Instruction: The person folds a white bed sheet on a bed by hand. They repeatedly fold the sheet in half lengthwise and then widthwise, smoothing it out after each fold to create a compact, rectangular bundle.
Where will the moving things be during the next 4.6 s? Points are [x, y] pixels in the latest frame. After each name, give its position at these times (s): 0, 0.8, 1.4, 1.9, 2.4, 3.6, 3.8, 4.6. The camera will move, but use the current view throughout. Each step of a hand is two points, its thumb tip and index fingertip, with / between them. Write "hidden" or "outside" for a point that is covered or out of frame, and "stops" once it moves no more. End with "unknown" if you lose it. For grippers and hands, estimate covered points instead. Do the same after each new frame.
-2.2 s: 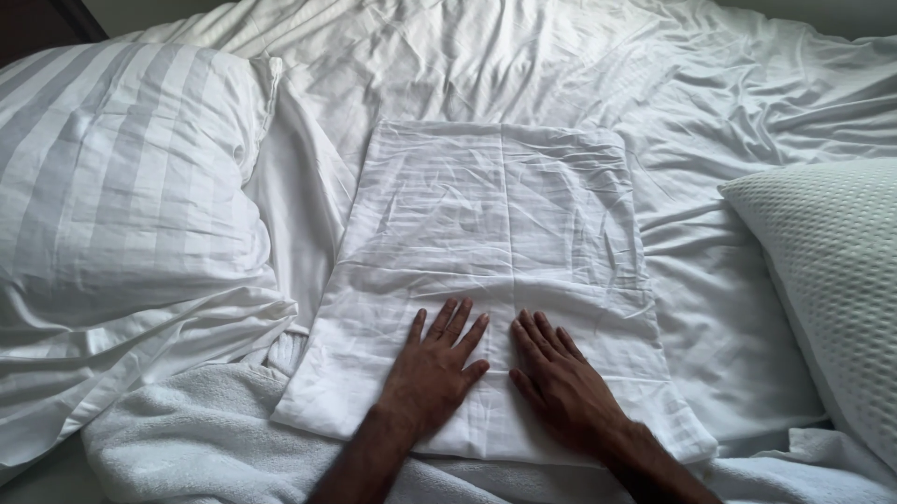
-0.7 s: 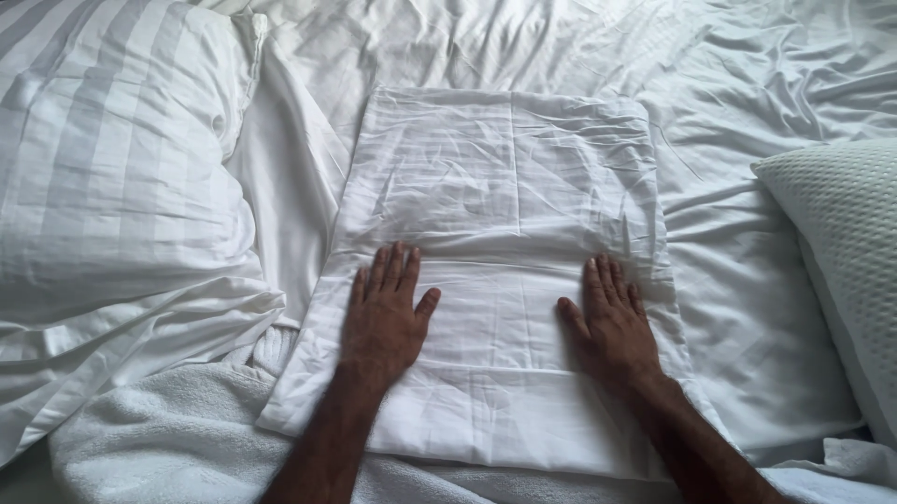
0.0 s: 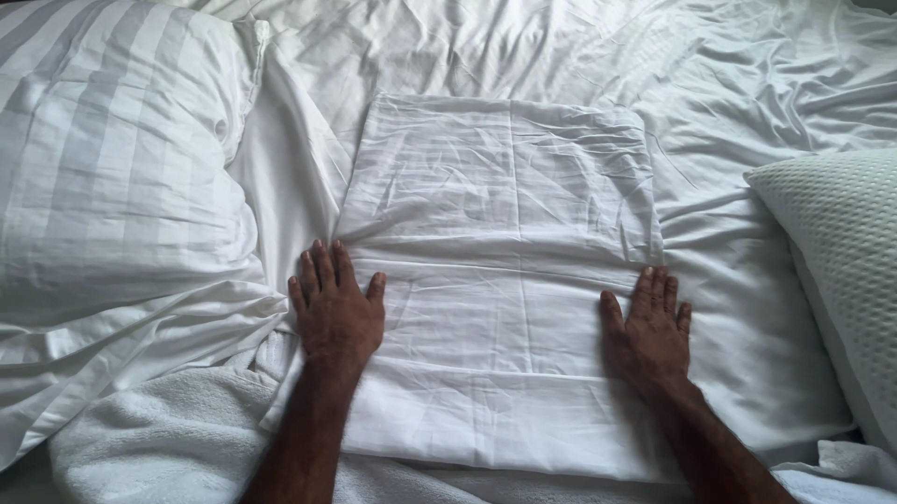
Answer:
left hand: [382, 274]/[335, 241] [406, 307]/[370, 267] [413, 388]/[393, 332] [368, 344]/[329, 306] [420, 352]/[403, 299] [416, 343]/[396, 297] [411, 355]/[387, 302] [333, 344]/[294, 327]
right hand: [606, 296]/[653, 269] [543, 341]/[572, 295] [573, 373]/[597, 316] [600, 407]/[642, 351] [557, 417]/[554, 352] [573, 381]/[586, 326] [572, 382]/[586, 328] [659, 384]/[685, 373]

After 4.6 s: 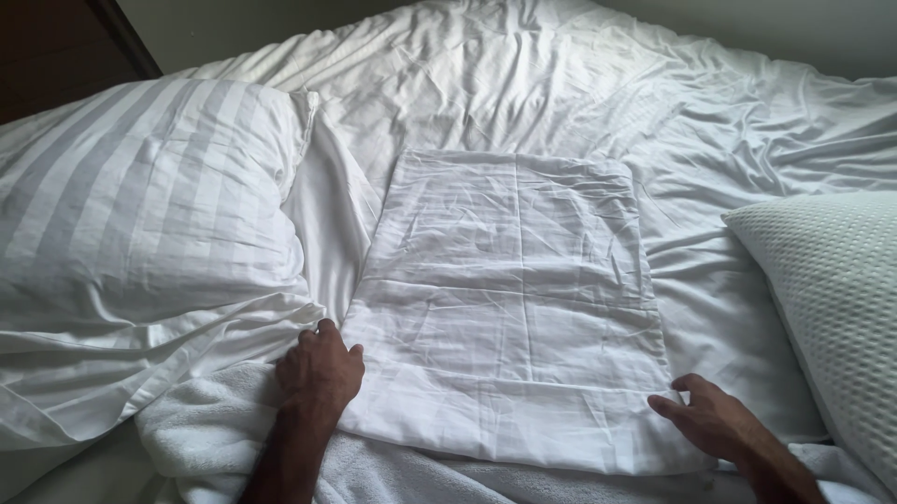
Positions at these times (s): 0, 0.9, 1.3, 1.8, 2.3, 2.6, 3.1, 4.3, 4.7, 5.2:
white folded sheet (pillowcase-sized cloth): [507, 297] [509, 336] [502, 329] stops
left hand: [359, 350]/[326, 336] [331, 417]/[307, 396] [461, 369]/[450, 322] [415, 329]/[380, 294] [409, 335]/[366, 301] [500, 391]/[490, 333] [444, 321]/[415, 286] [439, 331]/[407, 293] [409, 326]/[358, 297] [494, 337]/[477, 290]
right hand: [655, 400]/[681, 392] [692, 447]/[719, 428] [555, 388]/[553, 333] [574, 371]/[611, 328] [602, 363]/[637, 329] [532, 402]/[529, 340] [533, 338]/[558, 289] [549, 355]/[583, 315] [582, 348]/[624, 319] [528, 332]/[542, 284]

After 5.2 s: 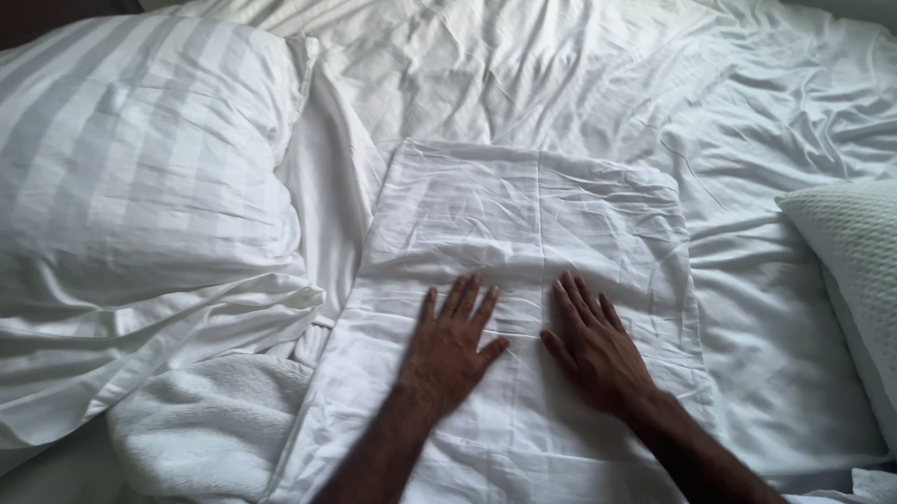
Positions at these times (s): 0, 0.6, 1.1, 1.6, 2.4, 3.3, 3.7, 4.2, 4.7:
left hand: [509, 339]/[491, 286] [438, 255]/[408, 220] [478, 238]/[459, 215] [429, 220]/[415, 185] [476, 270]/[461, 231] [437, 331]/[408, 278] [405, 380]/[378, 324] [392, 373]/[364, 317] [424, 354]/[400, 301]
right hand: [546, 334]/[562, 281] [595, 285]/[624, 244] [572, 262]/[585, 227] [603, 242]/[628, 208] [550, 284]/[577, 243] [580, 328]/[627, 288] [575, 383]/[607, 331] [637, 405]/[654, 345] [640, 404]/[654, 344]

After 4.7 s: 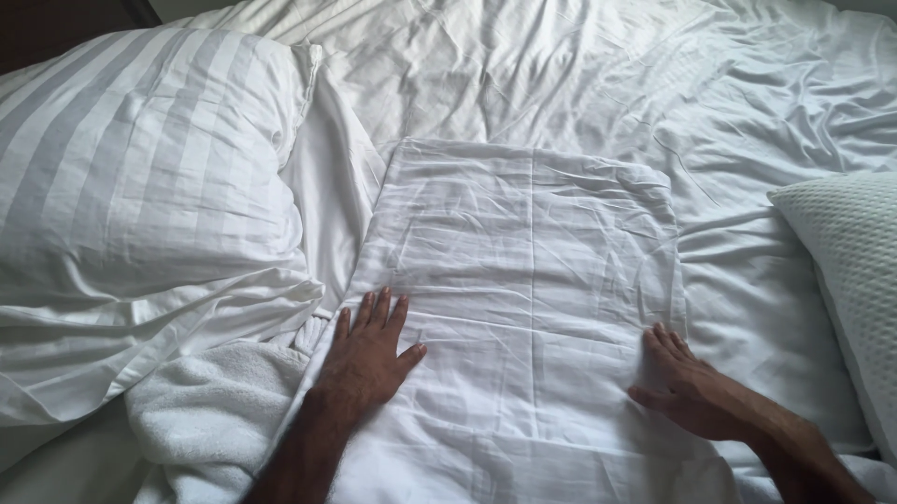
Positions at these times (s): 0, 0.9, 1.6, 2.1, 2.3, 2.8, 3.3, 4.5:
white folded sheet (pillowcase-sized cloth): [519, 322] [505, 322] [501, 368] [504, 353] stops
left hand: [423, 346]/[400, 296] [344, 289]/[331, 284] [304, 373]/[292, 375] [452, 351]/[431, 298] [451, 359]/[424, 309] [427, 355]/[373, 309] [423, 355]/[357, 314] [459, 359]/[413, 301]
right hand: [636, 394]/[651, 335] [671, 338]/[670, 350] [703, 427]/[725, 446] [613, 357]/[623, 336] [558, 390]/[573, 326] [588, 366]/[634, 323] [621, 365]/[668, 330] [603, 290]/[639, 255]

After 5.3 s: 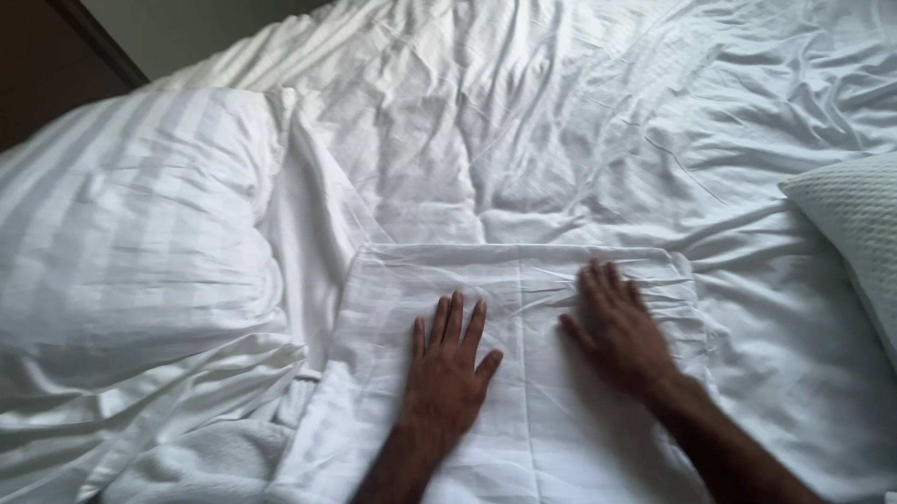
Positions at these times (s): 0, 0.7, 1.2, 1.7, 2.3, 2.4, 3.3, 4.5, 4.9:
left hand: [500, 353]/[478, 300] [429, 268]/[401, 230] [416, 261]/[380, 227] [548, 297]/[542, 254] [550, 277]/[543, 236] [540, 266]/[526, 227] [418, 290]/[384, 254] [433, 389]/[404, 341] [405, 378]/[363, 338]
right hand: [565, 319]/[588, 268] [592, 272]/[627, 235] [629, 263]/[674, 233] [552, 306]/[552, 255] [558, 281]/[564, 235] [560, 276]/[580, 231] [622, 303]/[666, 259] [594, 415]/[610, 350] [612, 393]/[652, 342]

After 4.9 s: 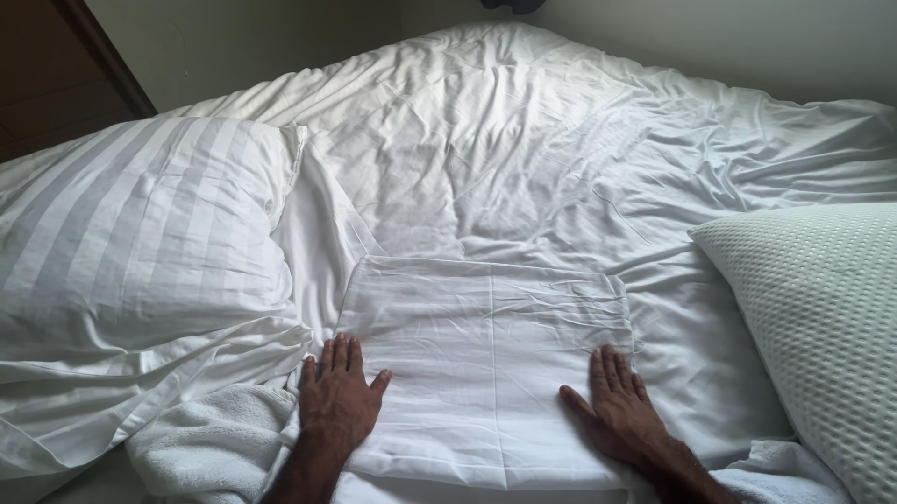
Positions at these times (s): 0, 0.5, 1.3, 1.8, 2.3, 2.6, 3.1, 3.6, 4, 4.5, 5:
white folded sheet (pillowcase-sized cloth): [484, 384] [484, 384] [484, 384] [497, 377] [491, 381] [500, 393] [504, 451] [498, 445] [486, 443] [522, 283] [516, 89]
left hand: [388, 371]/[351, 336] [435, 424]/[412, 374] [343, 396]/[322, 357] [367, 367]/[338, 336] [356, 339]/[349, 327] [339, 332]/[336, 326] [346, 400]/[311, 401] [378, 439]/[331, 388] [375, 442]/[352, 418] [363, 223]/[358, 220] [299, 127]/[296, 114]
right hand: [565, 392]/[598, 352] [555, 437]/[563, 378] [624, 425]/[646, 403] [617, 367]/[622, 368] [628, 339]/[627, 337] [665, 333]/[653, 335] [656, 445]/[694, 456] [614, 457]/[626, 430] [649, 485]/[627, 467] [650, 252]/[663, 251] [760, 130]/[784, 92]

